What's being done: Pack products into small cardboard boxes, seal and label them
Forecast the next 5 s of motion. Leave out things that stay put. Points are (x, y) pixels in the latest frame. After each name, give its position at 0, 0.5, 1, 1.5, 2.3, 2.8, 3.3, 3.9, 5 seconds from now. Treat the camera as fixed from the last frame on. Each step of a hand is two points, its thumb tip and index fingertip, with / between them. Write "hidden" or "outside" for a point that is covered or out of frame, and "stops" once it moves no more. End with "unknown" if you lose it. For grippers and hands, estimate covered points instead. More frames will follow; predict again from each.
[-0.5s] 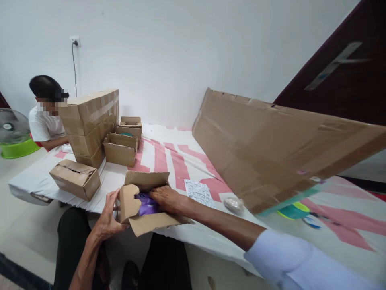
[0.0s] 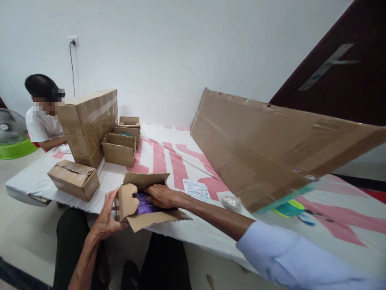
small open cardboard box with notched flaps: (145, 203) (135, 197) (142, 212) stops
purple soft product pack: (145, 203) (138, 192) (135, 179) (130, 170) (129, 170) (128, 183) (129, 169) (128, 169) (136, 156)
left hand: (127, 223)/(121, 188) (119, 215)/(113, 186) (125, 177)/(122, 167) (126, 185)/(123, 157) (125, 187)/(110, 152) (129, 197)/(111, 174) (123, 183)/(114, 153) (122, 183)/(113, 153) (130, 166)/(117, 135)
right hand: (149, 200)/(148, 199) (145, 184)/(146, 191) (144, 171)/(139, 175) (151, 163)/(152, 149) (144, 171)/(137, 157) (140, 178)/(133, 169) (141, 171)/(137, 159) (139, 171)/(136, 158) (148, 164)/(150, 144)

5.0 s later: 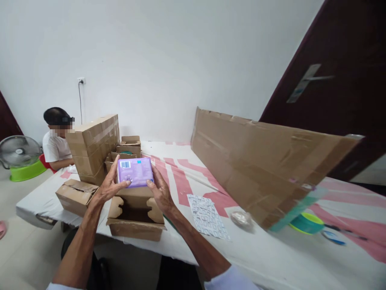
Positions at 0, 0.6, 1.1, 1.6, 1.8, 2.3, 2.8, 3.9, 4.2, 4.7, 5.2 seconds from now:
small open cardboard box with notched flaps: (136, 214) (136, 214) (139, 212) (141, 217) (141, 222) (141, 222) (140, 221) (134, 200) (128, 194) (121, 188) (122, 186)
purple soft product pack: (135, 172) (137, 164) (119, 168) (125, 176) (127, 180) (126, 181) (125, 183) (119, 178) hidden hidden hidden
left hand: (130, 181)/(119, 155) (131, 174)/(119, 145) (118, 175)/(102, 158) unknown
right hand: (146, 179)/(148, 162) (149, 176)/(153, 154) (152, 203)/(155, 189) (157, 209)/(156, 214) (158, 211)/(156, 216) (158, 212)/(157, 217) (157, 211)/(155, 215) (151, 196)/(151, 199) (143, 189)/(145, 191) (134, 176)/(135, 178) (177, 221)/(175, 215)

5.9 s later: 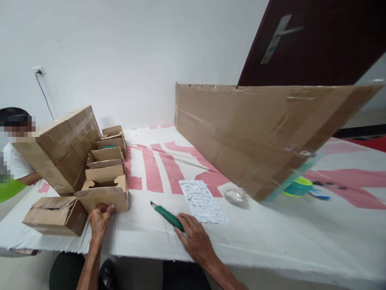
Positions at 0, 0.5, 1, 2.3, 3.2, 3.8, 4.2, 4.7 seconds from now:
small open cardboard box with notched flaps: (105, 190) (106, 194) (110, 182) (106, 169) stops
small taped cardboard box: (55, 215) (55, 215) (55, 215) (55, 215) (55, 215) (62, 228) (71, 221) (105, 230)
left hand: (112, 204)/(110, 212) (115, 210)/(113, 216) (119, 197)/(118, 202) (122, 189)/(119, 183) (79, 233)/(70, 222) (77, 223)/(73, 217) (61, 216)/(46, 216) (92, 243)/(84, 217)

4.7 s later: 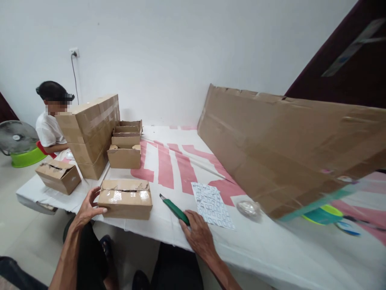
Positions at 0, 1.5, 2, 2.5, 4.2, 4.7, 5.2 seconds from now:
small taped cardboard box: (125, 198) (143, 205) (143, 204) (143, 204) (147, 203) stops
left hand: (107, 209)/(100, 189) (125, 229)/(118, 191) (128, 228)/(121, 189) (138, 228)/(127, 190) (138, 227)/(130, 192) (139, 227)/(131, 194) (141, 228)/(134, 192)
right hand: (181, 220)/(181, 213) (181, 221)/(182, 215) (172, 213)/(170, 203) (127, 211)/(130, 211) (127, 206)/(127, 207) (128, 204)/(127, 207) unknown

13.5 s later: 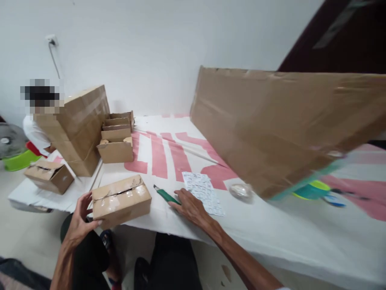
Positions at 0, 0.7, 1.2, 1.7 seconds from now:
small taped cardboard box: (121, 202) (126, 205) stops
green utility knife: (167, 196) (154, 187) (141, 192) (126, 192)
left hand: (101, 219)/(91, 195) (102, 217)/(100, 206) (104, 218)/(103, 196) (108, 221)/(104, 194)
right hand: (172, 201)/(173, 198) (158, 191)/(158, 193) (142, 194)/(139, 193) (124, 193)/(123, 195)

